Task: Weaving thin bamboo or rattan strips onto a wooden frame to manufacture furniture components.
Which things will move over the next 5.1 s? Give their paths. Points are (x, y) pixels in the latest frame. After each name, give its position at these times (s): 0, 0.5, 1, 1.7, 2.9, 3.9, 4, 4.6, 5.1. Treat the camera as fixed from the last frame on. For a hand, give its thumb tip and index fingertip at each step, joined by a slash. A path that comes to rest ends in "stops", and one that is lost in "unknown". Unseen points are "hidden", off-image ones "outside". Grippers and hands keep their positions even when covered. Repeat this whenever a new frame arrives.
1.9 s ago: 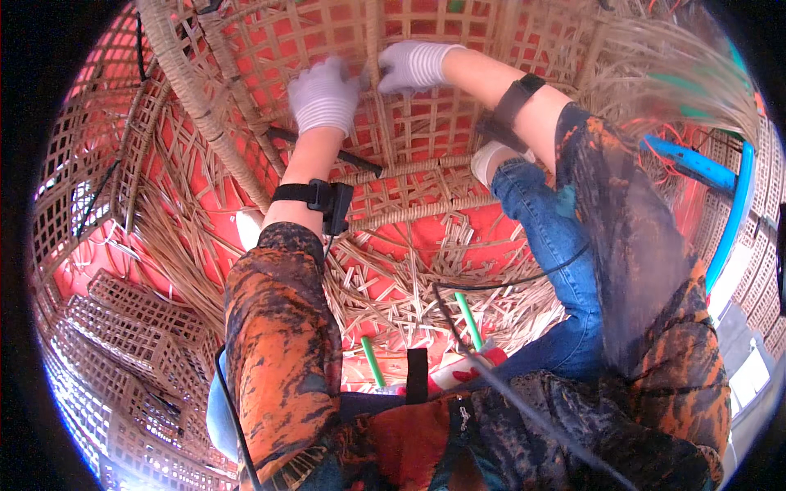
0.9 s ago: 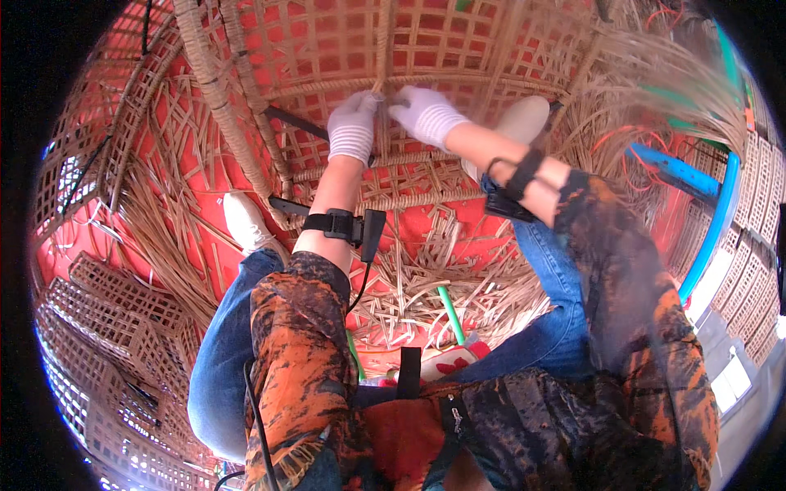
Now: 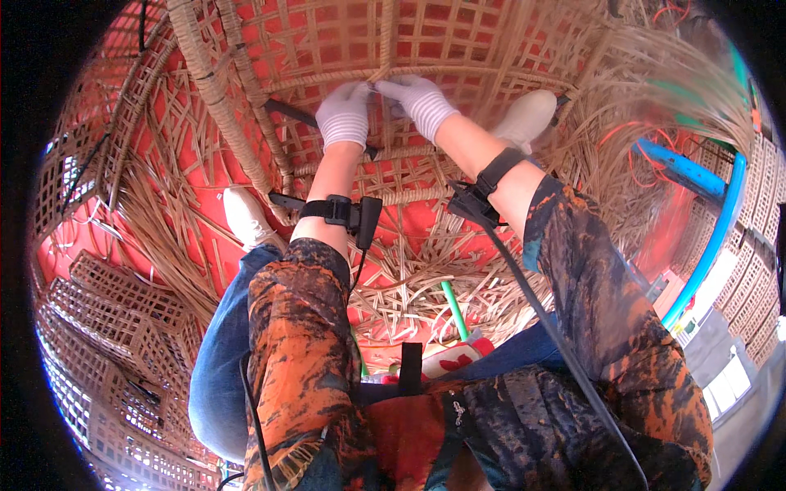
thin tan rattan strip: (372, 83) (384, 87) (380, 91) (399, 82) (412, 110) (407, 159) (407, 158) (386, 94) (396, 99)
left hand: (364, 84)/(360, 85) (377, 85)/(378, 100) (374, 88)/(373, 100) (382, 87)/(375, 85) (387, 72)/(384, 73) (374, 84)/(377, 98) (375, 85)/(379, 101) (368, 90)/(368, 95) (369, 95)/(375, 103)
right hand: (377, 81)/(380, 88) (396, 81)/(390, 83) (383, 82)/(388, 101) (409, 84)/(426, 91) (430, 135)/(439, 138) (383, 86)/(381, 88) (387, 89)/(390, 89) (414, 112)/(408, 108) (403, 114)/(412, 112)

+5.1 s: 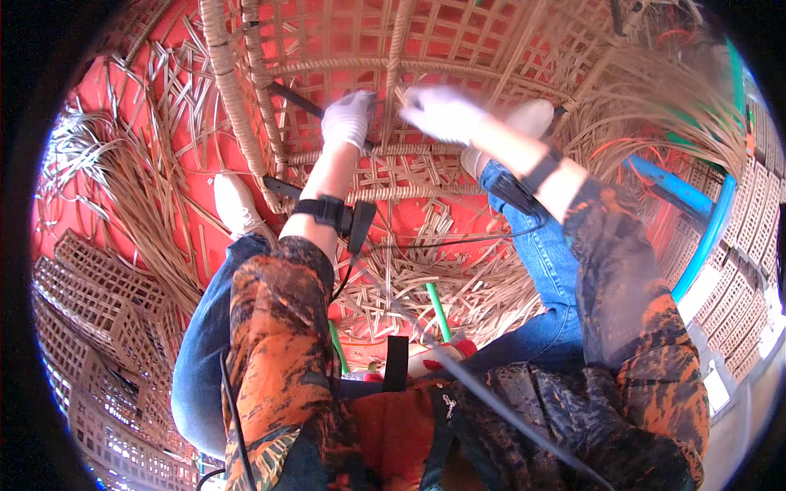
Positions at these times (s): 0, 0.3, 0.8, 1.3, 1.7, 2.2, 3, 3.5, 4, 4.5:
thin tan rattan strip: (400, 96) (394, 201) (380, 143) (386, 185) (371, 236) (380, 233) (370, 222) (405, 168) (376, 200) (398, 221)
left hand: (373, 89)/(379, 98) (397, 87)/(388, 85) (373, 90)/(372, 99) (397, 101)/(380, 96) (378, 99)/(373, 94) (375, 96)/(378, 99) (378, 110)/(366, 101) (401, 98)/(403, 111) (384, 112)/(376, 108) (367, 114)/(366, 117)
right hand: (407, 111)/(416, 110) (413, 304)/(424, 294) (386, 91)/(375, 93) (397, 258)/(404, 247) (437, 339)/(440, 327) (393, 95)/(384, 94) (399, 253)/(404, 246) (417, 99)/(409, 94) (404, 265)/(409, 262) (385, 116)/(375, 117)

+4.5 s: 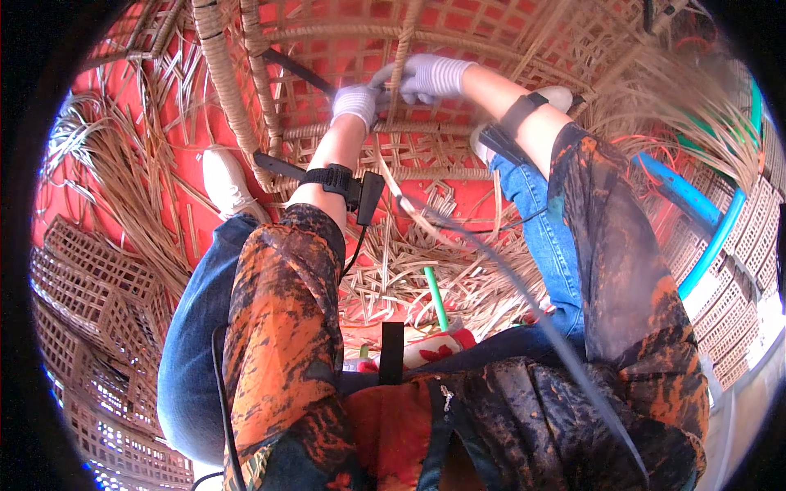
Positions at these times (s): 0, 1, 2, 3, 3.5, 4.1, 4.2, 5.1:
thin tan rattan strip: (405, 203) (398, 186) (408, 100) (395, 157) (392, 210) (390, 121) (401, 134) (399, 241)
left hand: (380, 90)/(378, 93) (381, 90)/(383, 97) (386, 96)/(386, 98) (400, 106)/(388, 104) (386, 102)/(373, 103) (378, 107)/(366, 104) (389, 105)/(375, 101) (388, 107)/(381, 104)
right hand: (400, 93)/(389, 93) (408, 85)/(390, 80) (432, 106)/(432, 107) (397, 216)/(404, 211) (406, 100)/(391, 94) (404, 114)/(413, 109) (411, 144)/(416, 142) (417, 103)/(407, 93)

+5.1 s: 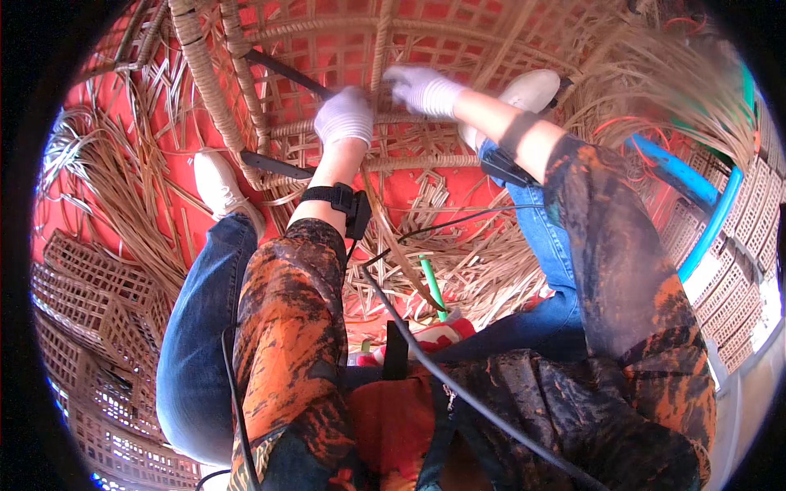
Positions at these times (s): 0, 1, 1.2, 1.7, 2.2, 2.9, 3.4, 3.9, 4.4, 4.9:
thin tan rattan strip: (387, 233) (370, 179) (383, 209) (369, 213) (379, 149) (384, 177) (377, 173) (376, 214) (378, 211) (353, 177)
left hand: (366, 97)/(360, 96) (375, 110)/(363, 113) (360, 109)/(355, 115) (352, 108)/(340, 112) (362, 101)/(352, 103) (363, 91)/(359, 88) (353, 90)/(340, 88) (382, 113)/(366, 108) (353, 109)/(341, 114) (352, 110)/(338, 113)
right hand: (396, 90)/(385, 82) (387, 217)/(404, 207) (402, 106)/(399, 105) (387, 99)/(379, 95) (388, 99)/(374, 96) (382, 103)/(381, 92) (378, 110)/(382, 95) (383, 217)/(391, 209) (377, 111)/(361, 106) (377, 110)/(371, 107)

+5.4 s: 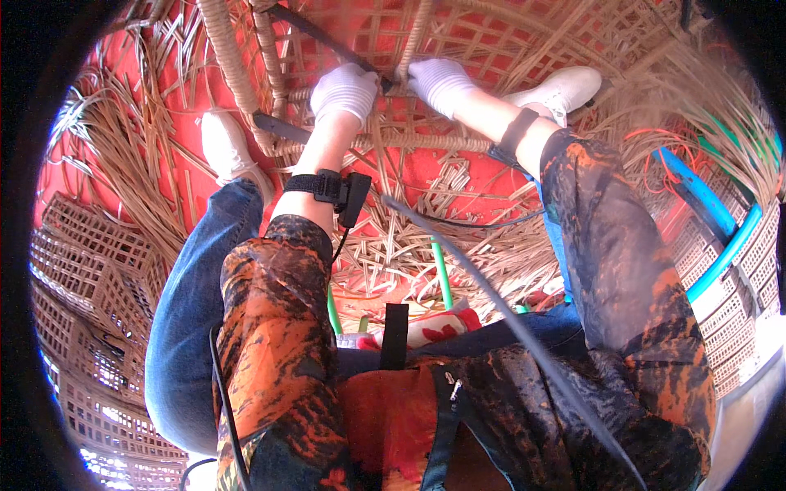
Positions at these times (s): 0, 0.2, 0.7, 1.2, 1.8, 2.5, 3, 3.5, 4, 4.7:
thin tan rattan strip: (378, 147) (368, 153) (365, 139) (382, 104) (381, 148) (373, 159) (378, 161) (395, 117) (404, 143) (418, 91)
left hand: (377, 75)/(360, 77) (368, 72)/(358, 77) (375, 75)/(358, 78) (371, 69)/(355, 71) (386, 88)/(374, 86) (368, 74)/(350, 75) (381, 69)/(375, 55) (388, 52)/(384, 39) (387, 60)/(383, 51) (409, 81)/(395, 75)
right hand: (412, 81)/(414, 77) (411, 80)/(410, 75) (409, 79)/(409, 75) (415, 79)/(417, 76) (402, 151)/(406, 151) (406, 89)/(383, 89) (403, 87)/(406, 89) (405, 85)/(407, 75) (421, 95)/(418, 85) (439, 104)/(442, 103)

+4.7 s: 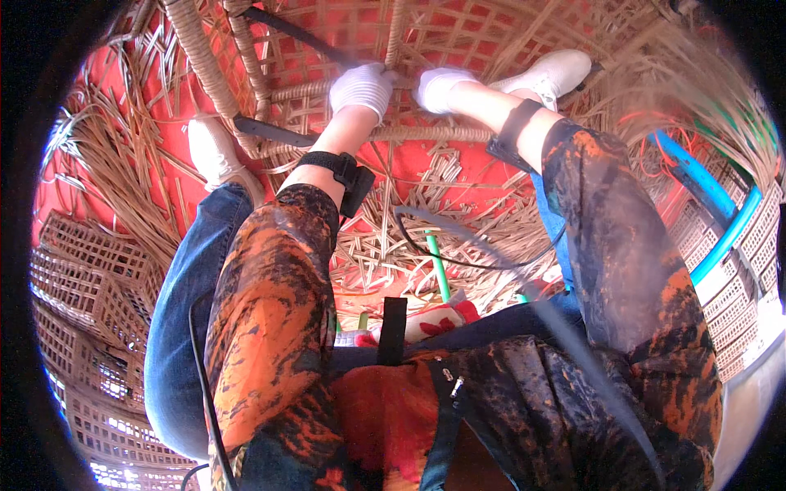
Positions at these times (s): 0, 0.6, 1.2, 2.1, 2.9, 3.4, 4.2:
thin tan rattan strip: (405, 83) (421, 66) (419, 65) (418, 126) (369, 82) (376, 106) (391, 83)
left hand: (395, 73)/(381, 68) (395, 79)/(382, 73) (388, 83)/(380, 76) (409, 114)/(414, 123) (369, 139)/(377, 143) (366, 112)/(373, 108) (384, 113)/(376, 111)
right hand: (427, 96)/(430, 94) (437, 116)/(440, 114) (443, 115)/(446, 117) (412, 173)/(415, 165) (383, 85)/(393, 81) (390, 98)/(389, 96) (381, 89)/(385, 83)

